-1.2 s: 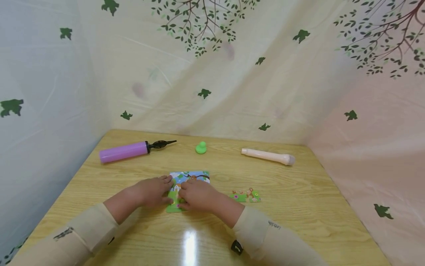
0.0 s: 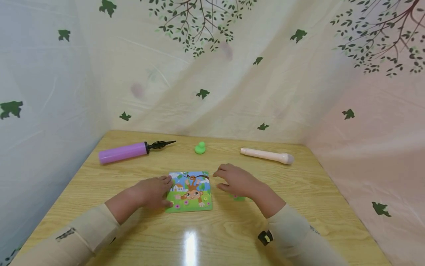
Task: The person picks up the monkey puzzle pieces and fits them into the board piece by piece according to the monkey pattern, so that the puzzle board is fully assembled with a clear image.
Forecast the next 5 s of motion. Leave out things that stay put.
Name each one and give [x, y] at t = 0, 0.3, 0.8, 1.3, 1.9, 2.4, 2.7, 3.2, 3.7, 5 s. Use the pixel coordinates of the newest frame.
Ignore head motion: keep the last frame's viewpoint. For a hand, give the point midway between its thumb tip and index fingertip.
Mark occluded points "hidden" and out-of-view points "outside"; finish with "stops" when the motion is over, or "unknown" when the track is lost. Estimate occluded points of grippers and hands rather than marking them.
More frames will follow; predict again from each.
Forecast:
puzzle piece with monkey face and grass: [239, 198] [239, 198] [235, 193] [219, 191] [186, 198] [186, 204] [188, 204] stops
green and orange puzzle piece: [253, 195] [253, 195] [253, 195] [253, 195] [253, 195] [253, 195] [253, 195] [252, 193] [251, 192] [230, 194]
right hand: [216, 182] [232, 188] [234, 198] [218, 193] [189, 200] [184, 201] [186, 201] [226, 185] [250, 195] [229, 197]

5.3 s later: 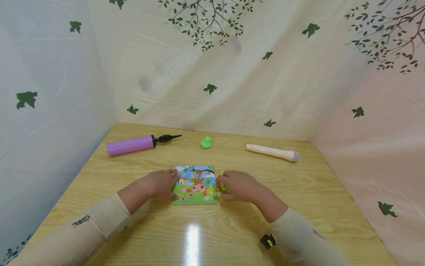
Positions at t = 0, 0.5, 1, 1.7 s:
green and orange puzzle piece: [222, 188] [208, 192] [208, 192] [209, 196]
right hand: [220, 192] [206, 196] stops

